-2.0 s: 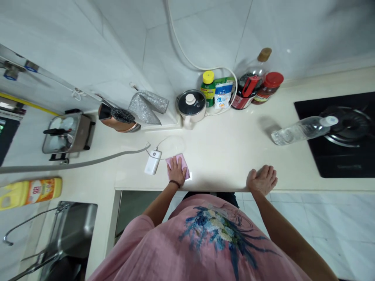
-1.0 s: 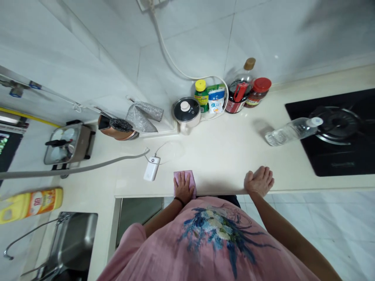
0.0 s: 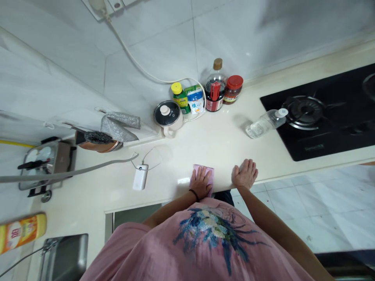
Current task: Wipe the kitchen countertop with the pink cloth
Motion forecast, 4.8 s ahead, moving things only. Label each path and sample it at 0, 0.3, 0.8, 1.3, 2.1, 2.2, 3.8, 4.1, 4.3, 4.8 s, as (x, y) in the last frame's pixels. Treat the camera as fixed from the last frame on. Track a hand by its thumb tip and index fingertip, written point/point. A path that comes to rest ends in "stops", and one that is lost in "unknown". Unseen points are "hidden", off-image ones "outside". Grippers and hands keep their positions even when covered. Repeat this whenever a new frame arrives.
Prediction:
pink cloth: (203, 179) (201, 149) (212, 167) (216, 175) (214, 162) (212, 149) (173, 65) (179, 20) (144, 39) outside
left hand: (211, 186)/(210, 171) (208, 153)/(205, 141) (221, 171)/(217, 157) (178, 172)/(173, 164) (176, 176)/(169, 170) stops
right hand: (237, 167)/(247, 160) (237, 168)/(247, 160) (237, 167)/(247, 160) (237, 167)/(247, 159) (213, 170)/(211, 159) (212, 154)/(211, 145) (172, 61)/(176, 58) (181, 19)/(182, 18) (147, 33)/(152, 34) outside

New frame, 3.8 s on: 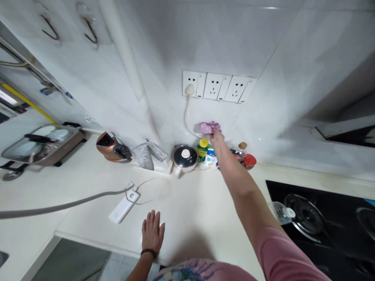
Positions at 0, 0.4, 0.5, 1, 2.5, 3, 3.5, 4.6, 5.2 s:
pink cloth: (210, 128) (227, 111) (200, 109) (268, 107) (260, 166) (230, 207) (228, 193) (240, 231) (203, 235)
right hand: (211, 126)/(214, 125) (229, 111)/(230, 111) (204, 108)/(207, 109) (281, 107)/(282, 103) (264, 157)/(258, 151) (234, 204)/(234, 197) (219, 197)/(222, 189) (230, 238)/(233, 224) (194, 247)/(198, 228)

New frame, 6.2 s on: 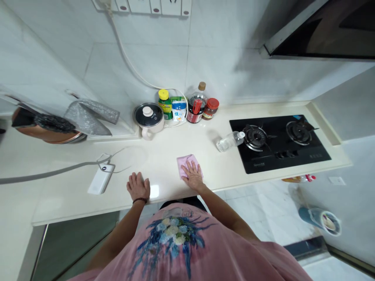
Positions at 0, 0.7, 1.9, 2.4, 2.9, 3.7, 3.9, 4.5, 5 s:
pink cloth: (189, 166) (205, 128) (227, 164) (227, 164) (227, 164) (227, 164) (219, 160) (182, 164) (179, 133)
clear plastic bottle with white cap: (230, 141) (230, 141) (231, 141) (190, 161) (200, 150) (217, 131) stops
right hand: (182, 177)/(182, 165) (199, 136)/(202, 129) (223, 145)/(240, 138) (200, 166)/(197, 154) unknown

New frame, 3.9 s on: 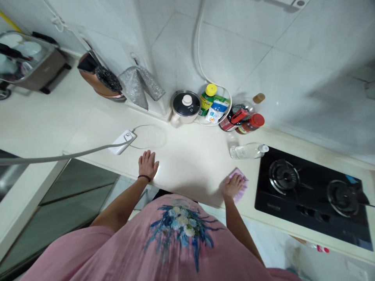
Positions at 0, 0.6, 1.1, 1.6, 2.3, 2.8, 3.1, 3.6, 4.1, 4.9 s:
pink cloth: (237, 183) (198, 168) (208, 136) (185, 141) (180, 132) (209, 157) (180, 143) (163, 145) (182, 164) (211, 195)
right hand: (229, 178)/(236, 173) (190, 173)/(189, 163) (205, 136)/(208, 129) (179, 149)/(178, 140) (177, 139)/(177, 131) (207, 155)/(212, 149) (180, 144)/(184, 137) (163, 151)/(163, 142) unknown

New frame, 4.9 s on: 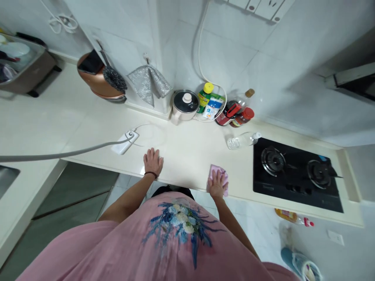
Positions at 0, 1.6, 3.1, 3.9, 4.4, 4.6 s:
pink cloth: (219, 180) (243, 153) (247, 156) (212, 176) (231, 181) (242, 178)
right hand: (210, 179)/(213, 171) (237, 147)/(235, 144) (240, 155)/(242, 149) (203, 178)/(206, 170) (223, 180)/(227, 172) (235, 173)/(241, 169)

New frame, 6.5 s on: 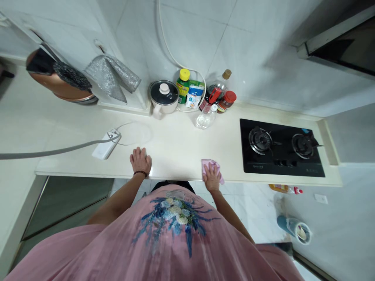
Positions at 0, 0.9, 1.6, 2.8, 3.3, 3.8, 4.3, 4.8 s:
pink cloth: (212, 171) (182, 163) (203, 151) (219, 129) (194, 148) (185, 123) (184, 160) (169, 125)
right hand: (205, 174)/(205, 165) (176, 171)/(174, 162) (195, 153)/(198, 145) (211, 129)/(213, 124) (188, 154)/(186, 146) (180, 127)/(179, 119) (179, 167)/(173, 161) (162, 130)/(160, 123)

